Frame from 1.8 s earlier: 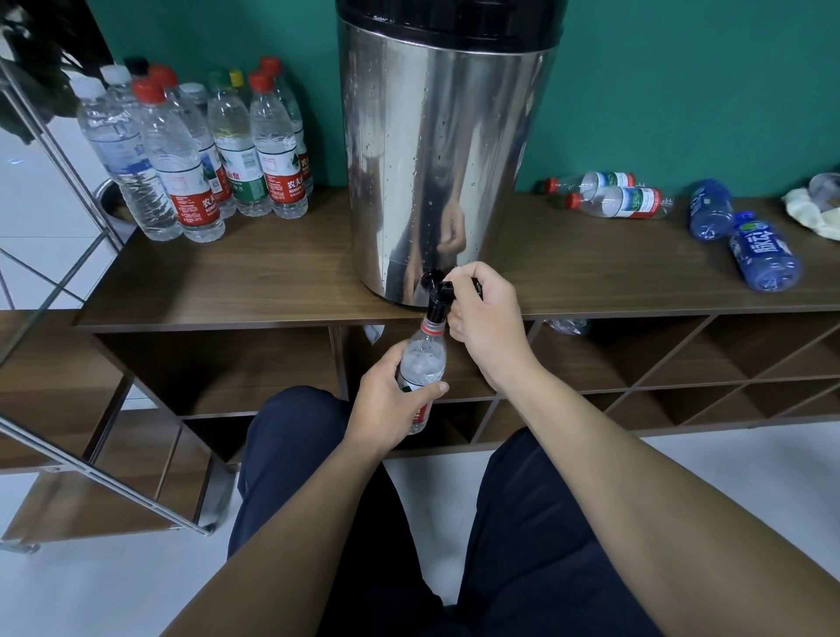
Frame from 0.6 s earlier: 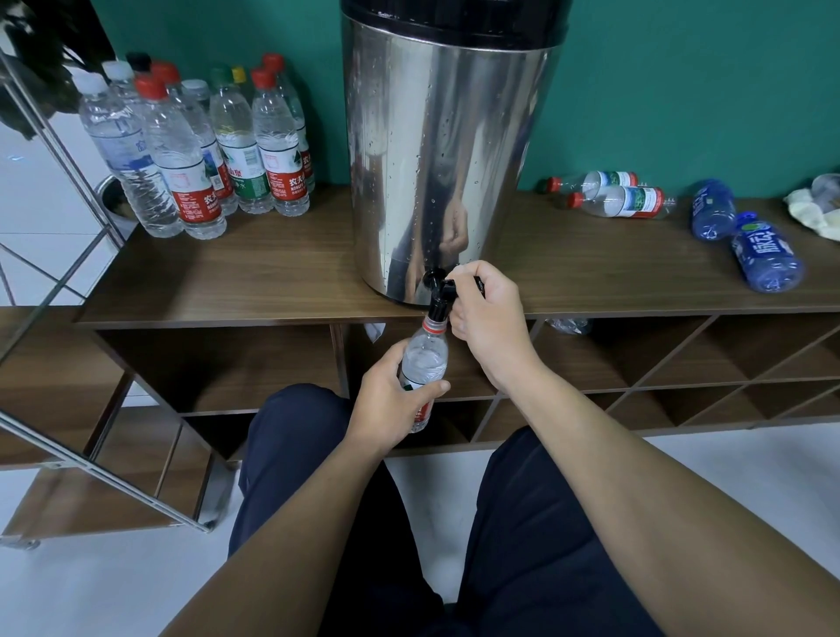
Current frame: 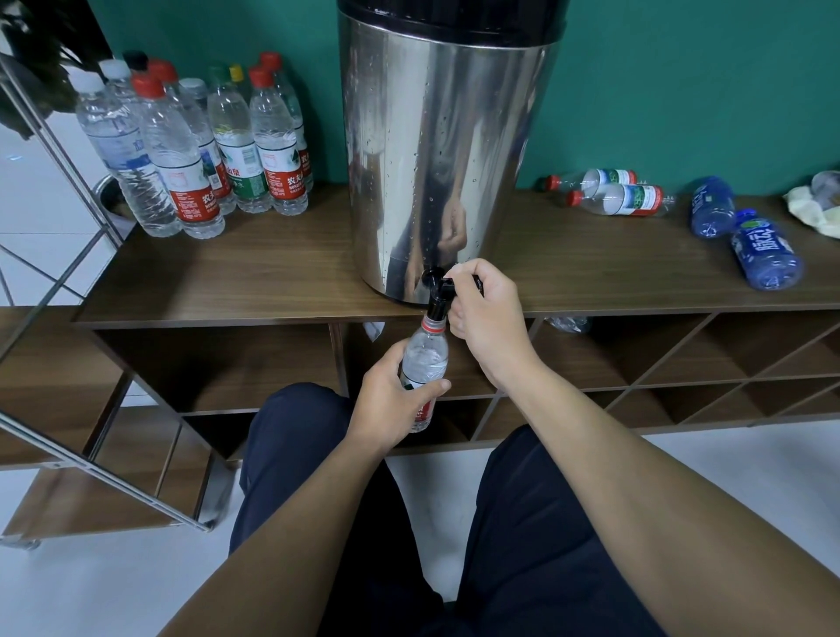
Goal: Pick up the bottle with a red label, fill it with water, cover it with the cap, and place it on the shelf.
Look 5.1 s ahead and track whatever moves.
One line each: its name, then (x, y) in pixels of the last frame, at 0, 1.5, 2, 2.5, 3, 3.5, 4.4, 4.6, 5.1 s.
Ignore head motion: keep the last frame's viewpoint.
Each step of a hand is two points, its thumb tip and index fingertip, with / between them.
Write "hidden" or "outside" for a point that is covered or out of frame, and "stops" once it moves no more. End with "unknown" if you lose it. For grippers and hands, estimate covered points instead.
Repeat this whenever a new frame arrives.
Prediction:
clear bottle with red and white label: (423, 372) (425, 372) (426, 374) (435, 374) (457, 370) (448, 367) (307, 300) (268, 279) (248, 232)
red bottle cap: hidden hidden hidden (499, 289) (499, 291) (488, 296) (301, 201) (252, 172) (222, 140)
black dispenser tap lever: (459, 284) (459, 280) (446, 261) (446, 271) stops
left hand: (447, 383)/(428, 341) (451, 381)/(433, 341) (450, 384)/(433, 346) (461, 387)/(441, 352) (485, 383)/(466, 344) (475, 383)/(461, 338) (334, 315)/(322, 264) (292, 285)/(281, 240) (276, 231)/(243, 191)
right hand: (457, 276)/(446, 285) (456, 268)/(445, 280) (437, 254)/(447, 255) (491, 299)/(496, 280) (501, 297)/(495, 283) (490, 302)/(479, 288) (312, 211)/(271, 198) (269, 184)/(230, 177) (212, 158)/(230, 155)

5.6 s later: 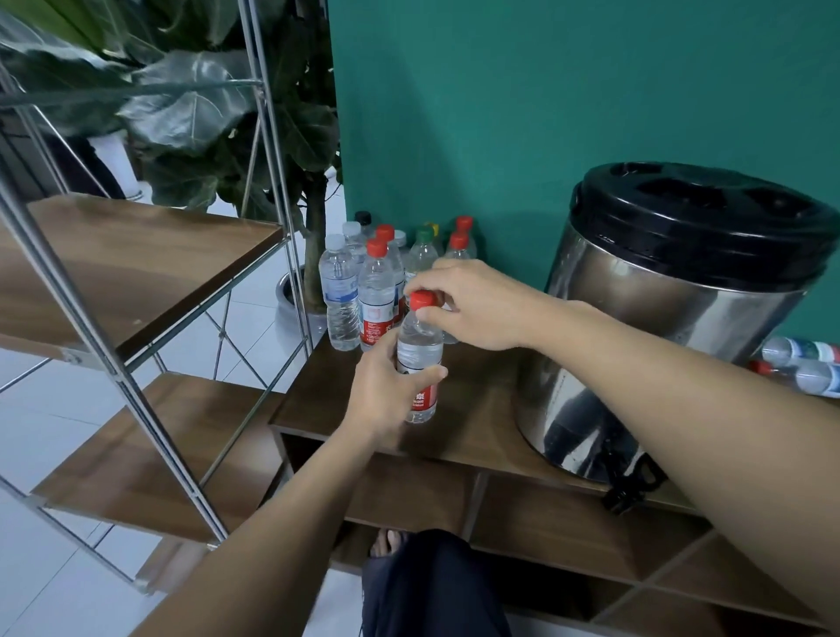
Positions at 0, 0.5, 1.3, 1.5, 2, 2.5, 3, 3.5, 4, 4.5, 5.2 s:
clear bottle with red, green and white label: (810, 377) (810, 377) (810, 377) (810, 377) (810, 377) (815, 382) (836, 376) (816, 459) (713, 444) (665, 457) (631, 520)
red bottle cap: (761, 368) (761, 368) (761, 368) (761, 368) (761, 368) (750, 369) (797, 305) outside outside (786, 415) (746, 440)
left hand: (446, 369)/(423, 332) (448, 371)/(422, 333) outside outside (795, 380)/(759, 359) (789, 363)/(749, 347) outside/(830, 314) outside outside/(784, 391) (753, 532)/(707, 421) (699, 581)/(669, 496)
right hand: (417, 310)/(409, 297) (411, 314)/(418, 288) outside outside outside outside outside outside (838, 360)/outside (814, 395)/(810, 444) (754, 457)/(740, 421)

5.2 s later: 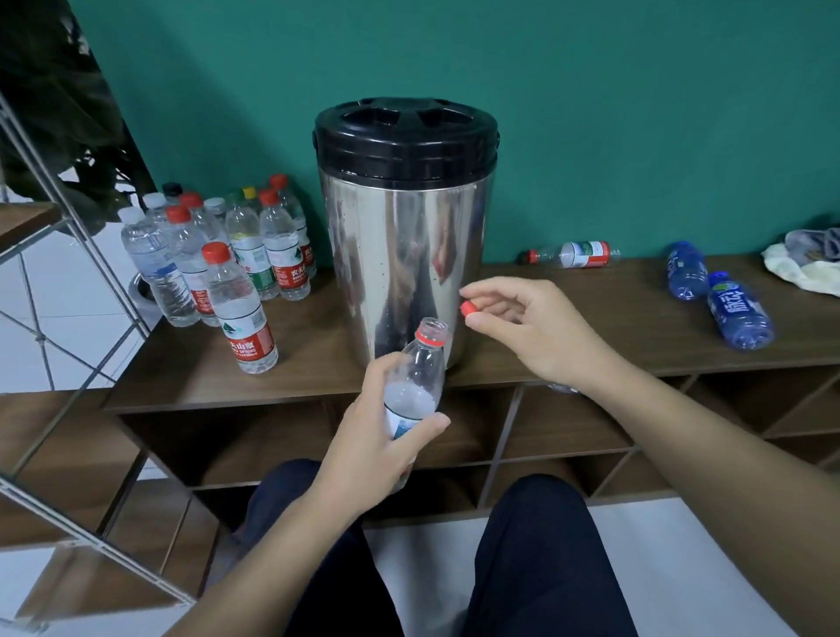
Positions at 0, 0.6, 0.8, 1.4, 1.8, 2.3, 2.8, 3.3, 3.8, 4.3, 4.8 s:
clear bottle with red, green and white label: (412, 394) (401, 434) (400, 440) (401, 429) (402, 429) (406, 434) stops
red bottle cap: (469, 309) (477, 363) (472, 368) hidden hidden hidden hidden hidden hidden hidden hidden
black dispenser tap lever: (416, 355) (416, 355) (416, 355) (414, 347) (430, 360) stops
left hand: (440, 417)/(413, 362) (421, 456)/(398, 408) (417, 460)/(396, 421) (417, 445)/(390, 401) (420, 445)/(396, 406) (426, 448)/(408, 414) stops
right hand: (471, 319)/(463, 296) (478, 369)/(478, 342) (473, 356)/(471, 342) (396, 337)/(399, 348) (441, 337)/(418, 354) (429, 352)/(421, 367) stops

